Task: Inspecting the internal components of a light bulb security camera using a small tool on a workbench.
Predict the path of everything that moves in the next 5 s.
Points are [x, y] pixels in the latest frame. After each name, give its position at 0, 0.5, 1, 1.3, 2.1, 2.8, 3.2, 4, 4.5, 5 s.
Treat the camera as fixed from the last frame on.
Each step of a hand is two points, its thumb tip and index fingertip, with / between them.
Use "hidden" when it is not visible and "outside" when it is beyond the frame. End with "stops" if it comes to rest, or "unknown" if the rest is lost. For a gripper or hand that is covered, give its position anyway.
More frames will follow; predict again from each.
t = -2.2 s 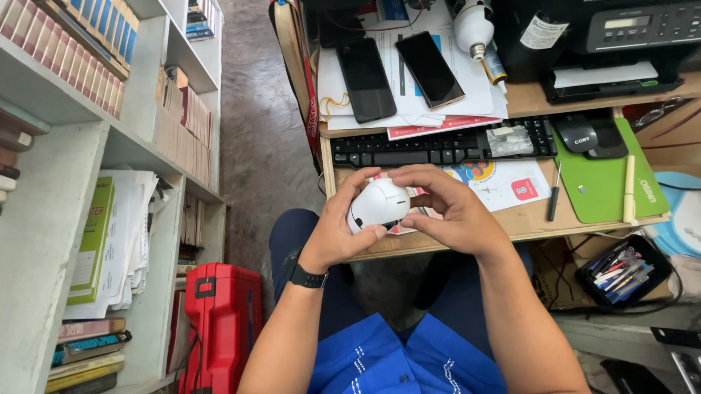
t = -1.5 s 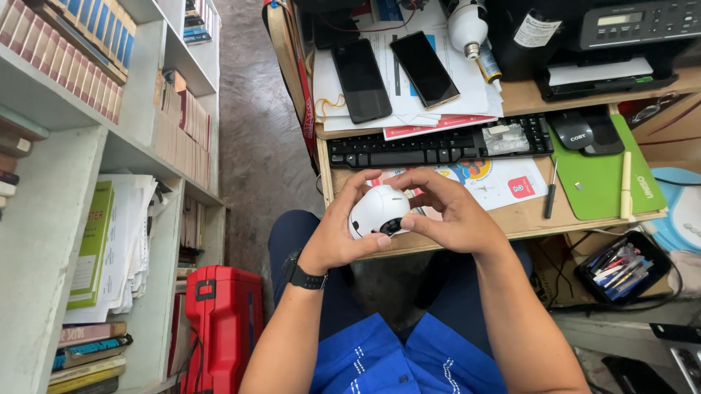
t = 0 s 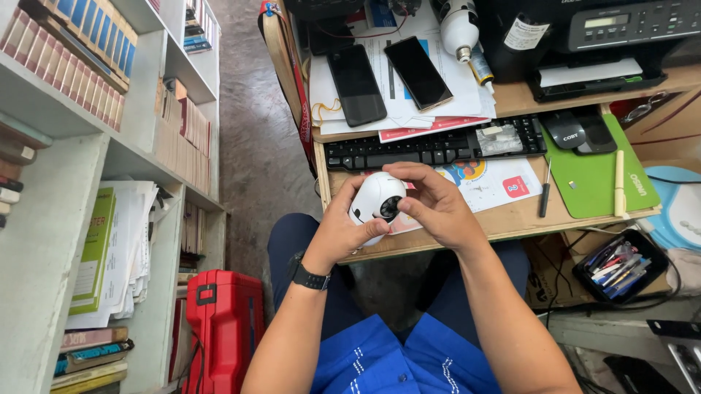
white light bulb security camera: [377, 201] [377, 200] [376, 207] [377, 207] [387, 189] [376, 191] [362, 197] stops
black precision screwdriver: hidden hidden hidden hidden hidden hidden [453, 195] [453, 198] [497, 181] [495, 180]
left hand: [390, 229]/[374, 180] [392, 229]/[374, 177] [379, 212]/[374, 170] [385, 217]/[375, 179] [400, 206]/[368, 160] [378, 199]/[371, 161] [357, 196]/[351, 166] [344, 194]/[348, 174] [347, 193]/[350, 174] [352, 192]/[354, 174]
right hand: [397, 202]/[392, 173] [392, 212]/[395, 179] [392, 208]/[392, 178] [394, 211]/[393, 182] [389, 193]/[402, 155] [378, 199]/[383, 159] [467, 166]/[460, 159] [458, 211]/[461, 196] [503, 185]/[509, 168] [478, 189]/[481, 177]

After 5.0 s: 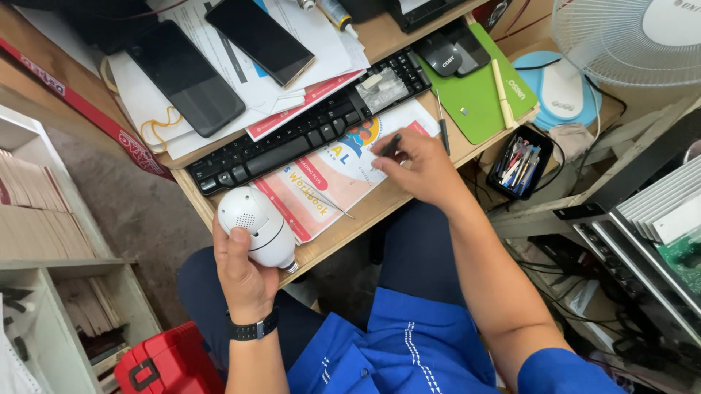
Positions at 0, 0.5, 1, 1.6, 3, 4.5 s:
black precision screwdriver: [390, 148] [416, 124] [379, 148] [419, 117] [422, 126] [397, 154]
right hand: [377, 162]/[375, 148] [405, 131]/[404, 128] [388, 152]/[382, 147] [413, 132]/[402, 127] [403, 139]/[401, 132] [382, 161]/[382, 158]

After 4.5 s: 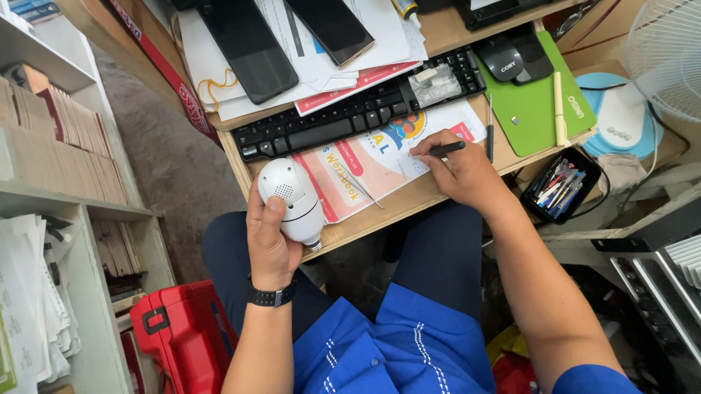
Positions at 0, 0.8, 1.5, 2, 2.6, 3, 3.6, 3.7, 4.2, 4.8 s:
black precision screwdriver: [441, 150] [433, 150] [435, 144] [429, 148] [416, 196] [427, 173] [439, 157] [438, 158] [428, 163] [423, 156]
right hand: [424, 155]/[425, 153] [418, 156]/[417, 149] [418, 148]/[416, 143] [420, 150]/[417, 148] [408, 175]/[398, 182] [408, 169]/[408, 171] [413, 164]/[417, 161] [412, 165]/[416, 161] [408, 165]/[410, 162] [402, 162]/[402, 157]

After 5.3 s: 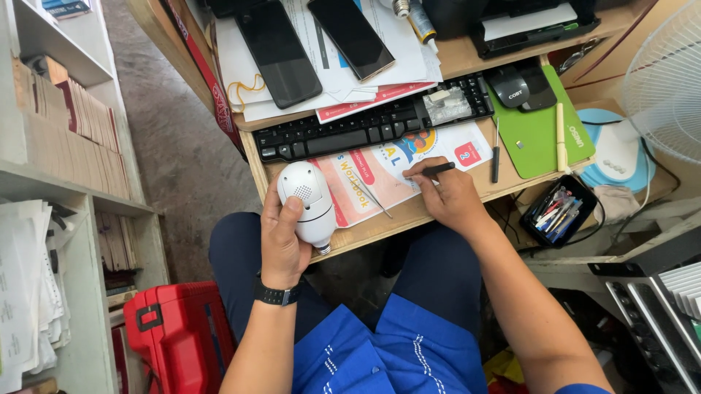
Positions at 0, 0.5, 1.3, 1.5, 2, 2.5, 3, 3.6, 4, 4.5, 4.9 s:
white light bulb security camera: [308, 205] [308, 205] [333, 218] [333, 223] [336, 222] stops
black precision screwdriver: [433, 171] [436, 166] [411, 140] [392, 160] [378, 163] [366, 170] [344, 182] stops
left hand: [296, 197]/[290, 170] [296, 198]/[289, 171] [342, 213]/[335, 182] [341, 206]/[339, 184] [344, 200]/[338, 182] stops
right hand: [414, 174]/[413, 170] [417, 172]/[417, 166] [373, 156]/[492, 100] [365, 176]/[441, 124] [359, 177]/[419, 124] [353, 180]/[394, 131] [344, 182]/[337, 167] [347, 180]/[342, 156] [349, 177]/[331, 160] [354, 175]/[339, 147] [349, 179]/[337, 150]

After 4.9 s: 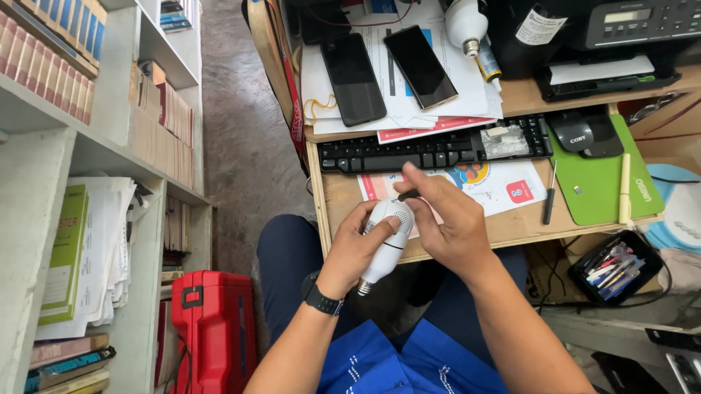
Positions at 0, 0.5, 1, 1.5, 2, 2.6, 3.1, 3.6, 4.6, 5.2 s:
black precision screwdriver: [407, 195] [405, 195] [403, 195] [405, 191] [409, 190] [436, 190] [553, 193] [528, 199] [523, 197] [521, 196]
right hand: [408, 195]/[402, 167] [400, 198]/[399, 174] [401, 195]/[398, 173] [402, 192]/[400, 165] [399, 191]/[401, 165] [415, 193]/[415, 177] [519, 196]/[528, 191] [504, 196]/[509, 194] [503, 198]/[504, 193] [501, 196]/[501, 192]

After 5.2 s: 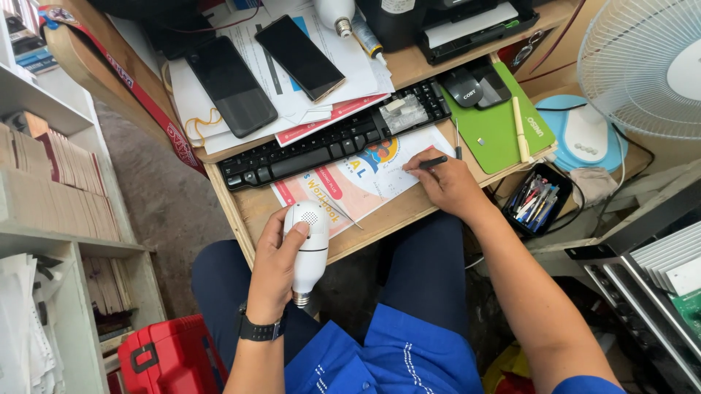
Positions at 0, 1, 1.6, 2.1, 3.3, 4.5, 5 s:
black precision screwdriver: [428, 164] [431, 161] [431, 158] [433, 157] [337, 202] [316, 200] [319, 198]
right hand: [411, 169]/[410, 165] [415, 164]/[414, 164] [415, 162]/[415, 162] [411, 162]/[410, 161] [320, 211]/[314, 204] [322, 195]/[298, 171] [311, 203]/[302, 175]

